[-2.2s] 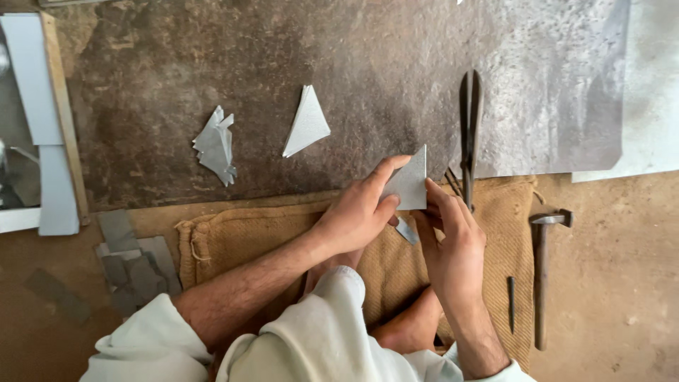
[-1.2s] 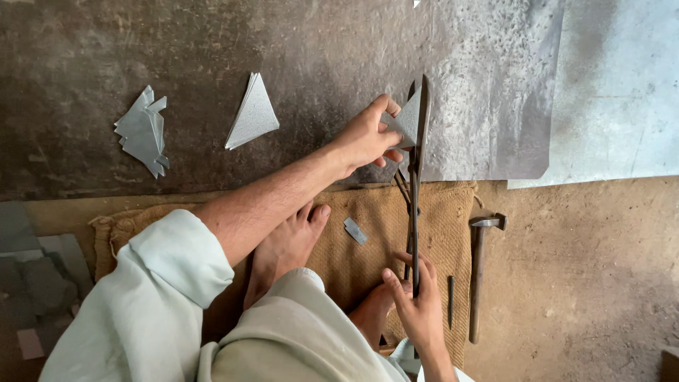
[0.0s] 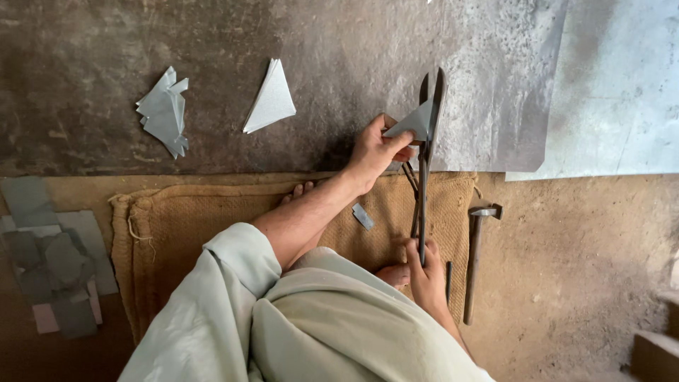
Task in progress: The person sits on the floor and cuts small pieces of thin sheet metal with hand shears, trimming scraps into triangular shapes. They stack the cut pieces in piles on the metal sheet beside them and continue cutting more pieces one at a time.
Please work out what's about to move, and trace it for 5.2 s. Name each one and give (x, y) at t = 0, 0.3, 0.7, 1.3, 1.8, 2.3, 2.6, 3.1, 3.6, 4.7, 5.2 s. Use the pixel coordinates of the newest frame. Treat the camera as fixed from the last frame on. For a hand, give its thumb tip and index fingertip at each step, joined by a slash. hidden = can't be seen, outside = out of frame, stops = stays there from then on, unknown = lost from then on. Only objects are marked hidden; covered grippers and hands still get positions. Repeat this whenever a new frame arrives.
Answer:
triangular sheet metal piece: (415, 123) (413, 125) (403, 37) (379, 180) (416, 62) (433, 117) (431, 117) (433, 121) (432, 133) (401, 136) (382, 148)
long dark metal shears: (424, 172) (421, 171) (423, 174) (423, 174) (423, 174) (422, 175) (423, 174) (420, 170) (424, 172) (438, 164) (438, 164)
left hand: (408, 135)/(402, 132) (405, 140)/(403, 137) (384, 52)/(381, 55) (372, 171)/(361, 160) (397, 60)/(391, 45) (415, 108)/(407, 97) (411, 110)/(403, 99) (406, 110)/(408, 93) (404, 119)/(409, 91) (388, 154)/(372, 142) (361, 158)/(368, 140)
right hand: (411, 246)/(401, 245) (406, 245)/(400, 255) (418, 246)/(435, 226) (391, 208)/(397, 171) (401, 246)/(439, 228) (405, 250)/(404, 238) (400, 244)/(395, 238) (398, 239)/(397, 246) (405, 242)/(392, 252) (401, 161)/(403, 158) (364, 177)/(369, 166)

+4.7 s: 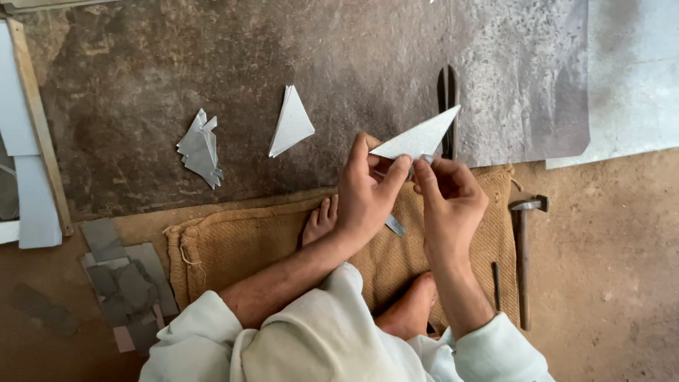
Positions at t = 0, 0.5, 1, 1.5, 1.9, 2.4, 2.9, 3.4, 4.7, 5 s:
triangular sheet metal piece: (418, 139) (402, 153) (366, 142) (331, 124) (354, 180) (363, 182) (364, 191) (362, 191) (399, 117) (422, 85)
left hand: (406, 159)/(389, 149) (382, 166)/(386, 147) (344, 162)/(344, 146) (333, 153)/(319, 142) (354, 171)/(347, 154) (361, 180)/(369, 153) (359, 187)/(365, 165) (352, 189)/(359, 167) (389, 122)/(382, 91) (415, 87)/(407, 59)
right hand: (421, 164)/(424, 161) (388, 184)/(391, 173) (353, 164)/(355, 160) (355, 129)/(361, 117) (367, 183)/(368, 165) (361, 216)/(361, 178) (366, 227)/(359, 187) (361, 227)/(362, 189) (419, 228)/(452, 203) (444, 262)/(454, 256)

